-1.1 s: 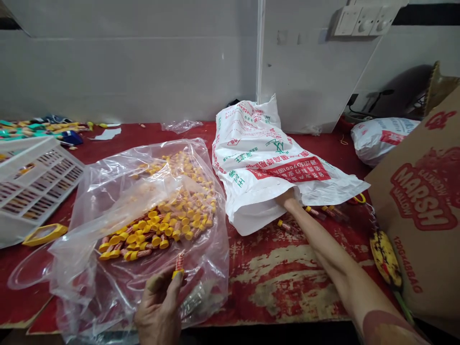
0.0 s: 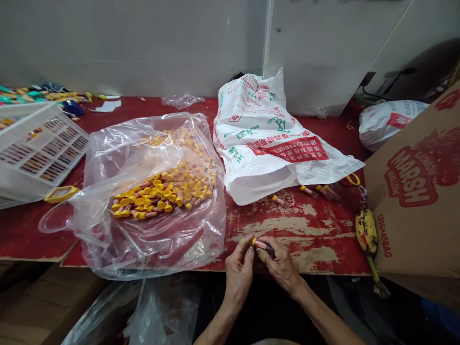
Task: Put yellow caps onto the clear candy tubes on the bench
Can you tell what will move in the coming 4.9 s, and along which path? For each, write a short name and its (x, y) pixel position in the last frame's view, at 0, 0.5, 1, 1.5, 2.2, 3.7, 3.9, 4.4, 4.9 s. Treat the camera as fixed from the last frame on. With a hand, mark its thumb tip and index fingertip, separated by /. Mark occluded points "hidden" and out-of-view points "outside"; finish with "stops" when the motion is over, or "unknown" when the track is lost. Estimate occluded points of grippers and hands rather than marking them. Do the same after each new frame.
clear candy tube with yellow cap: (279, 200) (279, 200) (279, 200) (279, 200) (279, 200) hidden (283, 247) (273, 263) (271, 264)
clear candy tube with yellow cap: (263, 246) (271, 216) (296, 237) hidden hidden (266, 256) (269, 264) (264, 265) (263, 264)
clear candy tube with yellow cap: (308, 192) (308, 192) (308, 192) (308, 192) (308, 192) (308, 192) (308, 192) (305, 188) (296, 207)
left hand: (254, 246)/(255, 234) (243, 244)/(243, 233) (244, 243)/(244, 232) (245, 244)/(246, 235) (260, 242)/(258, 237) (282, 256)/(272, 241) (277, 259)/(278, 246) (273, 257)/(274, 243) (273, 258)/(272, 240)
right hand: (259, 248)/(256, 241) (274, 223)/(271, 212) (296, 232)/(300, 241) (295, 242)/(298, 249) (266, 251)/(261, 245) (310, 242)/(311, 249) (292, 247)/(285, 247) (308, 192)/(310, 190) (313, 235)/(318, 241)

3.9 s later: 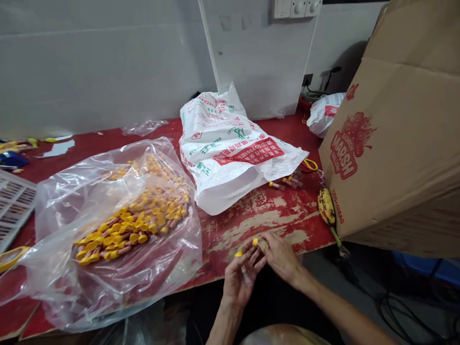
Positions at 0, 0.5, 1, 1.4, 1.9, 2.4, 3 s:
clear candy tube with yellow cap: (258, 243) (246, 261) (245, 262) (245, 256) (240, 258) stops
clear candy tube with yellow cap: (242, 263) (239, 265) (237, 265) (237, 258) (233, 263) stops
clear candy tube with yellow cap: (276, 186) (274, 184) (267, 203) (261, 224) (249, 258) stops
left hand: (249, 256)/(249, 244) (245, 255)/(246, 243) (244, 256)/(244, 241) (246, 250)/(246, 244) (238, 249)/(236, 241) (234, 249)/(237, 246) (232, 250)/(239, 240)
right hand: (264, 242)/(260, 243) (274, 188)/(277, 185) (282, 225)/(289, 229) (283, 226)/(284, 229) (254, 245)/(253, 247) (283, 188)/(285, 186) (274, 230)/(277, 235)

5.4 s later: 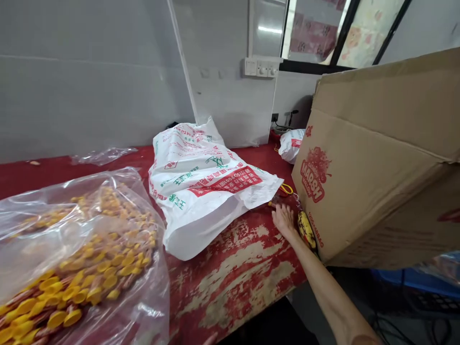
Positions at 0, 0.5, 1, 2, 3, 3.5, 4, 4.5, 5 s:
clear candy tube with yellow cap: (273, 205) (265, 242) (256, 256) (232, 291) (226, 298) (226, 305) (228, 302) (227, 309) (222, 312)
right hand: (275, 211)/(275, 207) (267, 239)/(269, 242) (264, 255)/(261, 258) (264, 205)/(267, 200) unknown

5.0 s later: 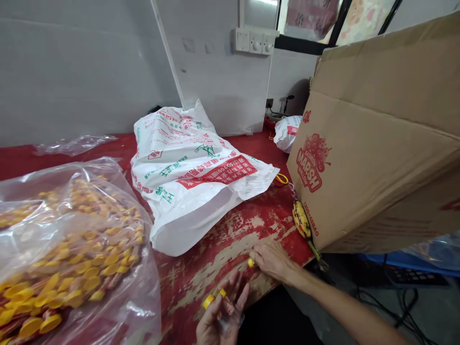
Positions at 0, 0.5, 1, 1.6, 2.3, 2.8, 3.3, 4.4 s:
clear candy tube with yellow cap: (215, 310) (209, 311) (211, 315) (212, 322) (200, 323) hidden hidden hidden
clear candy tube with yellow cap: (229, 305) (221, 305) (222, 310) (223, 316) (211, 317) hidden hidden hidden
clear candy tube with yellow cap: (252, 262) (231, 304) (231, 311) (232, 320) (218, 318) hidden hidden hidden
clear candy tube with yellow cap: hidden hidden hidden hidden (232, 287) outside hidden hidden
left hand: (223, 295)/(225, 280) (216, 296)/(216, 282) unknown
right hand: (253, 255)/(257, 262) (266, 204)/(264, 201) (265, 194)/(263, 191) (255, 252)/(263, 257) (237, 289)/(234, 282) unknown

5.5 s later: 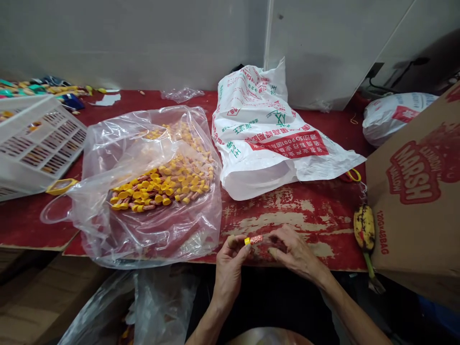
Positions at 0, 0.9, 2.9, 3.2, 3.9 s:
clear candy tube with yellow cap: (255, 240) (269, 250) (266, 210) stops
clear candy tube with yellow cap: hidden hidden (180, 224) (222, 230) (263, 243)
left hand: (249, 243)/(245, 238) (261, 251)/(264, 243) (178, 228)/(169, 225) (216, 239)/(213, 231) (253, 247)/(253, 237)
right hand: (275, 245)/(270, 239) (262, 252)/(260, 246) unknown

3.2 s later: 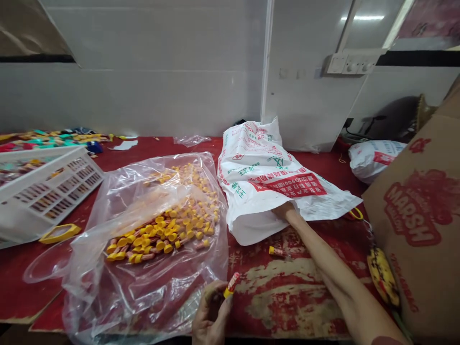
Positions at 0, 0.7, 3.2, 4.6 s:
clear candy tube with yellow cap: (231, 285) (279, 301) (277, 265) (277, 265)
clear candy tube with yellow cap: hidden hidden (191, 269) (280, 303)
left hand: (229, 297)/(224, 287) (272, 308)/(269, 294) (197, 268)/(193, 271) (276, 309)/(282, 291)

